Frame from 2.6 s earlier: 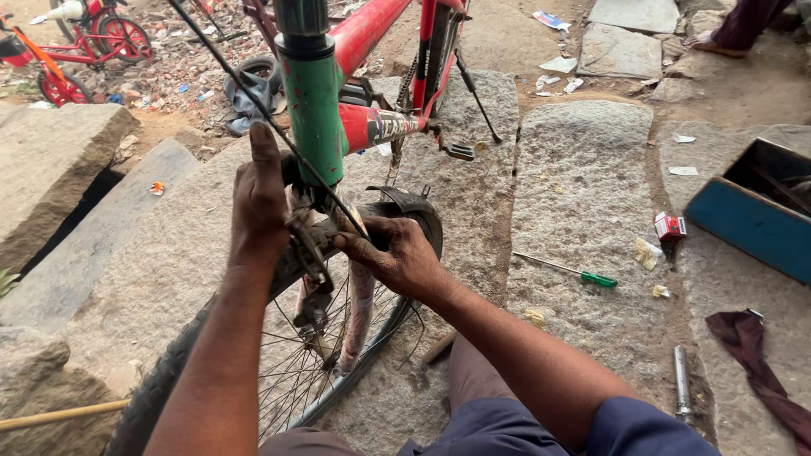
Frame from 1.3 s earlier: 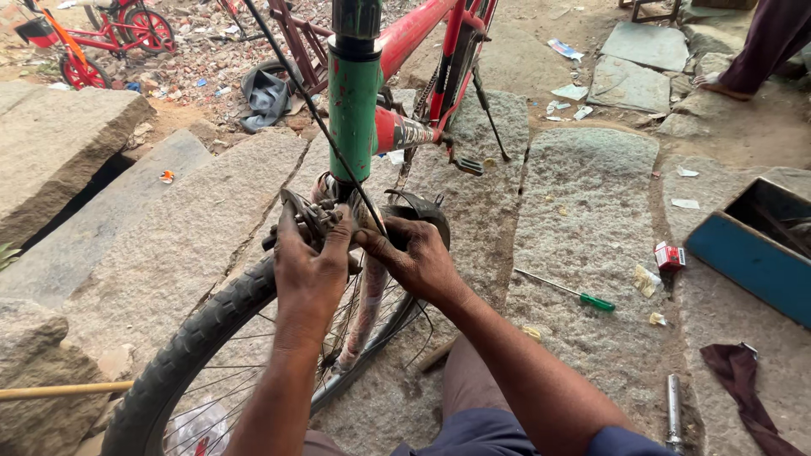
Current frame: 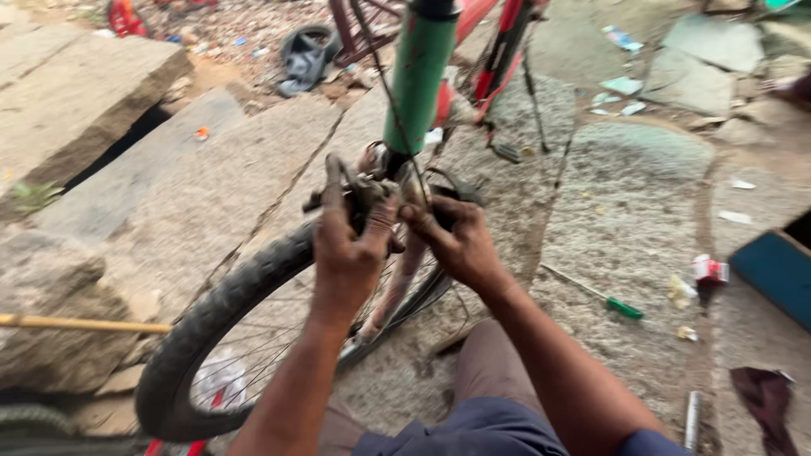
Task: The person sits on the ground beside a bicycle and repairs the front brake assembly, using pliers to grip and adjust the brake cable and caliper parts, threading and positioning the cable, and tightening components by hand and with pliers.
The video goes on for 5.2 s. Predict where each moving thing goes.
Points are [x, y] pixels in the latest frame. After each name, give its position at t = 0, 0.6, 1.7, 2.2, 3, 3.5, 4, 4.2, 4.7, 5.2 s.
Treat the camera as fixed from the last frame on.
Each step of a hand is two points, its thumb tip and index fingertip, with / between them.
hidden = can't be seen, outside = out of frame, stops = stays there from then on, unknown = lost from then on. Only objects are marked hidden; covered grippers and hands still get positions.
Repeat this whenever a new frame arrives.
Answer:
steel-handled hammer: [692, 421] [692, 421] [691, 436] [658, 436] [634, 395] [562, 310] [256, 299] [239, 323] [315, 271] [361, 271]
metal brake caliper with cable: [355, 193] [362, 195] hidden [372, 205] stops
red and green bicycle: [431, 104] [434, 103] [428, 105] [428, 105] [428, 105] [451, 93] [458, 81] [454, 92] [442, 107] [444, 108]
right hand: [408, 214]/[406, 212] [405, 212]/[398, 209] [682, 420]/[729, 455] [667, 408]/[684, 438] [611, 375]/[618, 394] [578, 396]/[561, 369] [362, 313]/[369, 324] [368, 322]/[373, 333] [369, 316]/[368, 320] [384, 315]/[387, 319]

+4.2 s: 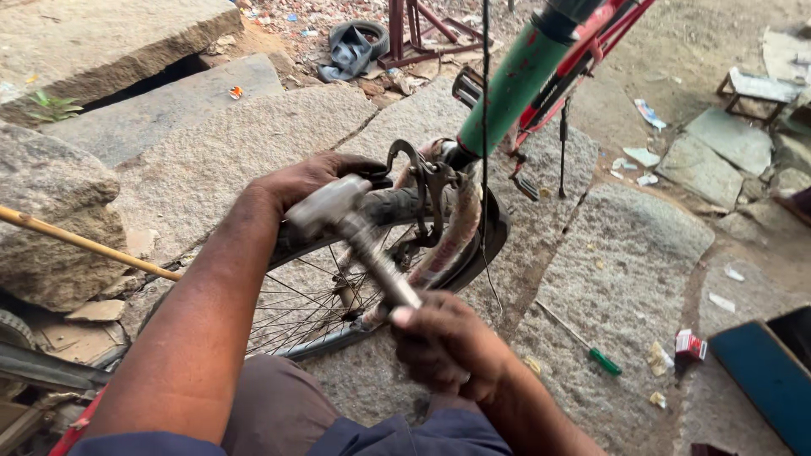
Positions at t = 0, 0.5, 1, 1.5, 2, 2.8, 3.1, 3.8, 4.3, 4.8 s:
steel-handled hammer: [364, 243] [423, 216] [444, 223] [561, 395] [605, 436] stops
glossy black front mudguard: [492, 222] [492, 222] [492, 222] [492, 222] [492, 222] [457, 193] [464, 197] [458, 193] [459, 192] [454, 184]
red and green bicycle: [520, 111] [505, 123] [508, 123] [507, 111] stops
left hand: [371, 191]/[384, 169] [356, 194]/[367, 166] [351, 198]/[364, 160] [356, 168]/[364, 147] [373, 148]/[369, 136] [393, 234]/[381, 170] [402, 227]/[402, 187] [392, 230]/[382, 173] [391, 223]/[380, 160] [394, 216]/[372, 155]
right hand: [402, 299]/[401, 311] [400, 295]/[395, 299] [416, 297]/[413, 303] [537, 412]/[535, 426] [549, 328]/[547, 357] [489, 150]/[463, 194] [503, 203]/[472, 217] [488, 196]/[483, 222] [496, 200]/[488, 226] [479, 177]/[483, 161]

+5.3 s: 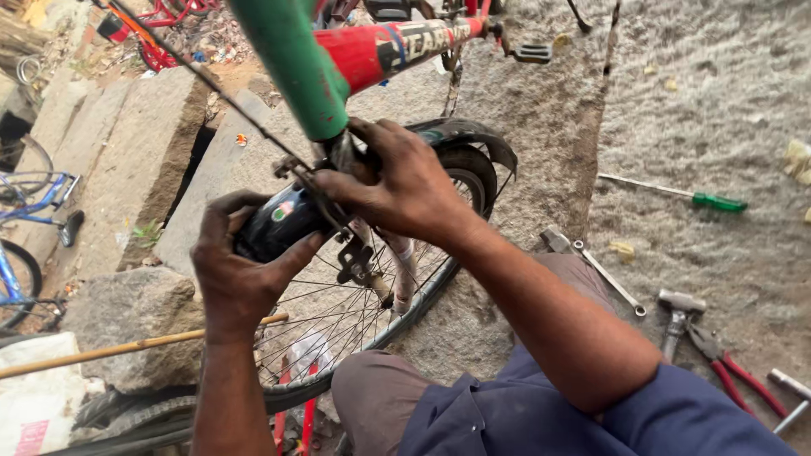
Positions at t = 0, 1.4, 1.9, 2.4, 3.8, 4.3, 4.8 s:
red-handled pliers: [730, 369] [730, 369] [725, 345] [740, 351] [415, 167] stops
glossy black front mudguard: [361, 165] hidden [374, 154] [375, 152] [294, 218] [292, 217] [287, 222]
metal brake caliper with cable: [329, 209] hidden [310, 215] [310, 214] [317, 205] [317, 207] [311, 209]
right hand: [316, 194]/[349, 136] [648, 299]/[679, 315] [687, 340]/[736, 344] [704, 349]/[740, 351] [384, 130]/[382, 162] [386, 126]/[379, 155] [383, 132]/[381, 163]

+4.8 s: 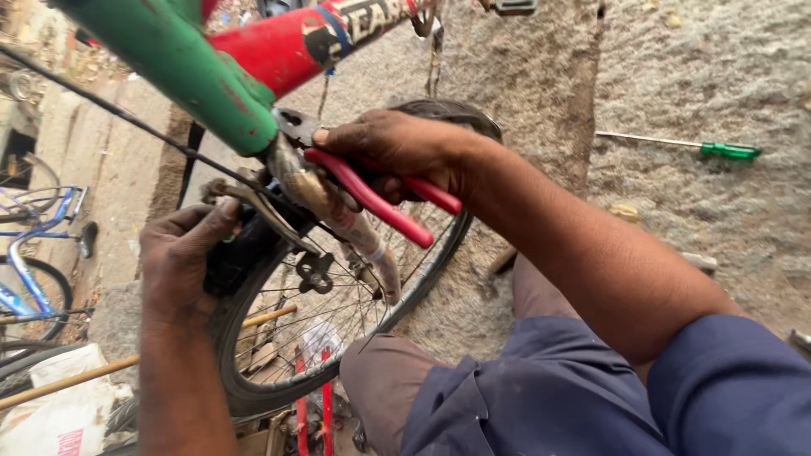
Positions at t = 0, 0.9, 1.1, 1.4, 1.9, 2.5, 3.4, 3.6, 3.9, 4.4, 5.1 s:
red-handled pliers: [359, 174] [628, 241] [683, 328] hidden hidden hidden hidden hidden hidden hidden hidden
glossy black front mudguard: [260, 231] [340, 146] [344, 146] [349, 146] [346, 145] [342, 149] [277, 212] [272, 214] [341, 150] [332, 155] [261, 217]
metal brake caliper with cable: [272, 220] [282, 208] [284, 207] [287, 205] [287, 201] [294, 208] stops
small metal nut: hidden hidden hidden hidden [580, 214] [459, 161] [304, 127] [301, 129] [334, 106] [337, 126] [311, 130]
left hand: [229, 209]/[233, 218] [238, 203]/[235, 206] [232, 207]/[228, 212] [237, 203]/[234, 208] stops
right hand: [329, 134]/[334, 166] [597, 208]/[625, 221] [653, 293]/[687, 295] [631, 208]/[623, 224] [575, 186]/[557, 191] [468, 163]/[462, 153] [302, 133]/[306, 129] [307, 133]/[303, 131] [344, 103]/[332, 99] [344, 126]/[332, 106] [315, 126]/[302, 121]

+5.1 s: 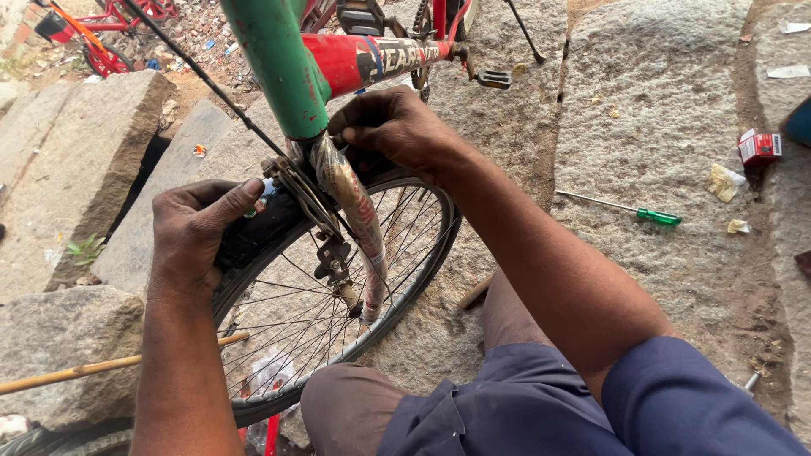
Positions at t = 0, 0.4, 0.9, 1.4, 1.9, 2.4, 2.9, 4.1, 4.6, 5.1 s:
glossy black front mudguard: [276, 209] [276, 209] [287, 202] [298, 197] [291, 200] [298, 197] [285, 201] stops
metal brake caliper with cable: [308, 203] [308, 201] [314, 205] [320, 193] [324, 196] [323, 193] [319, 198] [331, 183] stops
red and green bicycle: [329, 66] [329, 66] [332, 65] [339, 65] [343, 62] [348, 60] [340, 64] [349, 69] [325, 74] [319, 89]
left hand: [255, 190]/[253, 196] [254, 190]/[252, 195] [259, 187]/[259, 193] [264, 189]/[266, 194] [269, 187]/[270, 194] [262, 184]/[266, 196] [247, 176]/[255, 186] [259, 170]/[264, 200] [264, 166]/[266, 201] [267, 164]/[251, 214]
right hand: [344, 133]/[331, 127] [340, 136]/[332, 129] [345, 140]/[337, 128] [354, 135]/[350, 126] [346, 118]/[346, 127] [349, 119]/[340, 118] [337, 121]/[332, 122] [360, 98]/[359, 96] [305, 143]/[274, 115] [365, 96]/[373, 107]

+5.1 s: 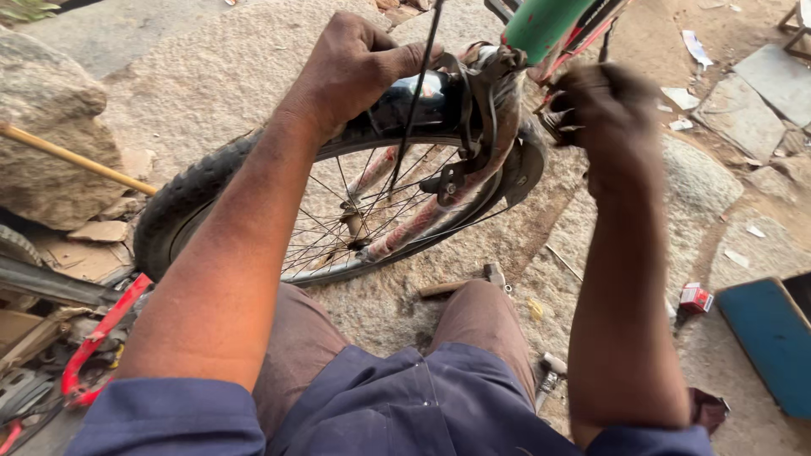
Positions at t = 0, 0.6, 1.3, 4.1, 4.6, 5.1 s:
green-handled screwdriver: [565, 265] [565, 265] [565, 265] [565, 265] [645, 296] [575, 404]
red and green bicycle: [558, 25] [557, 38] [573, 11] [477, 197] stops
left hand: [438, 56]/[381, 92] [439, 51]/[397, 86] [447, 44]/[425, 55] unknown
right hand: [565, 61]/[547, 75] [533, 63]/[510, 58] [474, 77]/[495, 72] [567, 414]/[580, 428] [605, 324]/[609, 325] [527, 383]/[531, 394]

